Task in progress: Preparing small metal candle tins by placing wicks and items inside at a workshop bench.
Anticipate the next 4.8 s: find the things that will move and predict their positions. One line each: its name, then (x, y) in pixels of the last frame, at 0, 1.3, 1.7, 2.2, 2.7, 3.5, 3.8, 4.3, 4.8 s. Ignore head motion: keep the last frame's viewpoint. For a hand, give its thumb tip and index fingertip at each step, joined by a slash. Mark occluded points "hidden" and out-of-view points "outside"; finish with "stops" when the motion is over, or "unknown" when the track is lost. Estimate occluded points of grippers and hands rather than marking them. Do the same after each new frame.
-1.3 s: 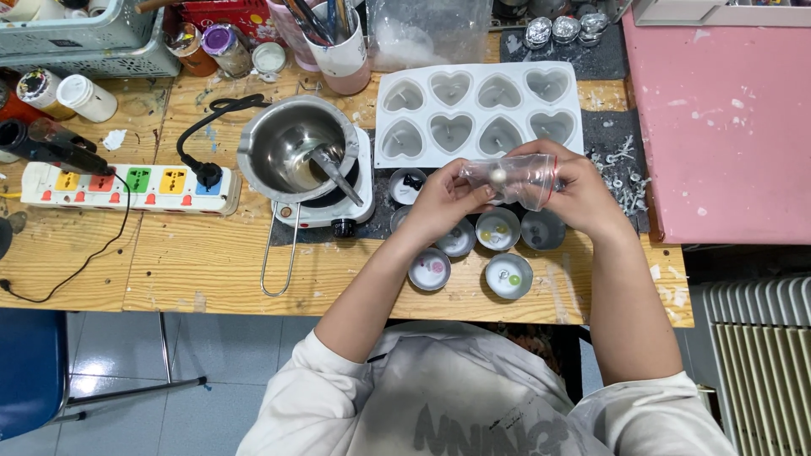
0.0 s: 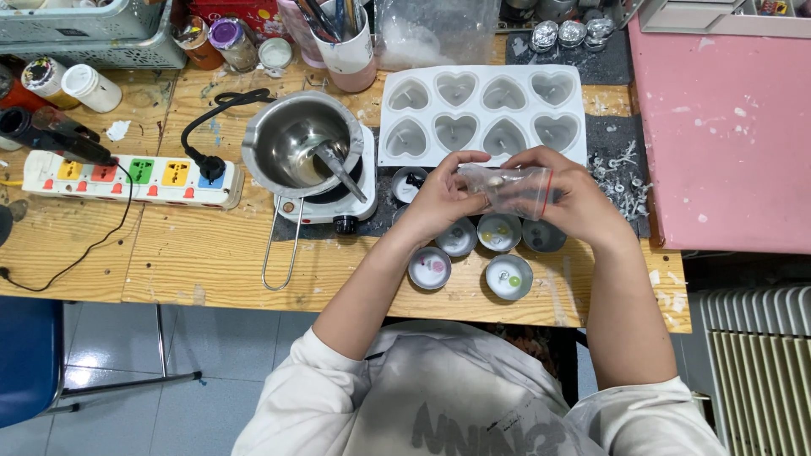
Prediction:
small clear zip bag with red seal: (508, 189) (514, 183) (512, 177) (467, 185) (416, 239) (413, 247) (416, 237) (495, 198) (501, 203)
small black charm: hidden hidden hidden (537, 183) (494, 187) (500, 184) (500, 184) hidden hidden
left hand: (487, 200)/(488, 157) (494, 197)/(498, 179) (485, 185)/(492, 172) (443, 196)/(455, 186) (404, 239)/(412, 224) (404, 242)/(409, 229) (404, 239)/(414, 221) (479, 232)/(475, 196) (504, 184)/(506, 169)
right hand: (513, 209)/(502, 190) (513, 199)/(513, 188) (538, 181)/(536, 167) (550, 183)/(551, 169) (508, 199)/(496, 184) (516, 213)/(500, 205) (518, 209)/(499, 196) (528, 192)/(527, 178) (529, 201)/(536, 185)

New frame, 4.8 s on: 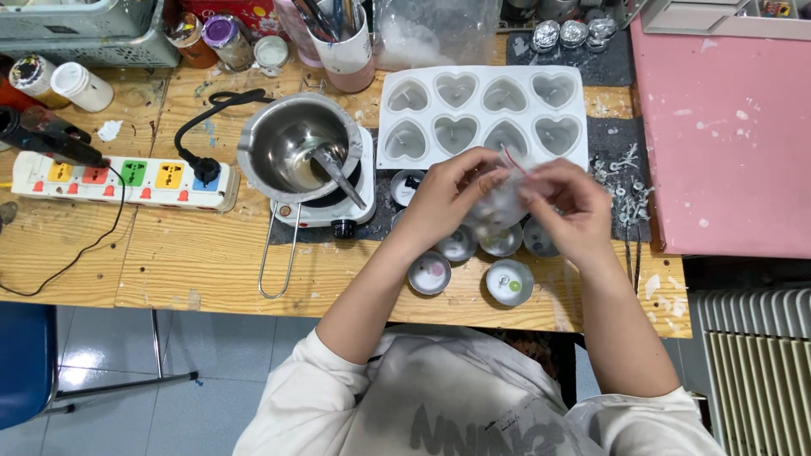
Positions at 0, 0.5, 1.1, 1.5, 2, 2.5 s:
left hand: (502, 179)/(504, 164) (492, 184)/(492, 171) (498, 187)/(499, 176) (504, 190)/(503, 182) (494, 187)/(499, 183) (481, 177)/(487, 146)
right hand: (526, 196)/(534, 180) (521, 225)/(529, 190) (526, 195)/(527, 181) (520, 191)/(524, 187) (525, 188)/(524, 186) (510, 196)/(509, 190)

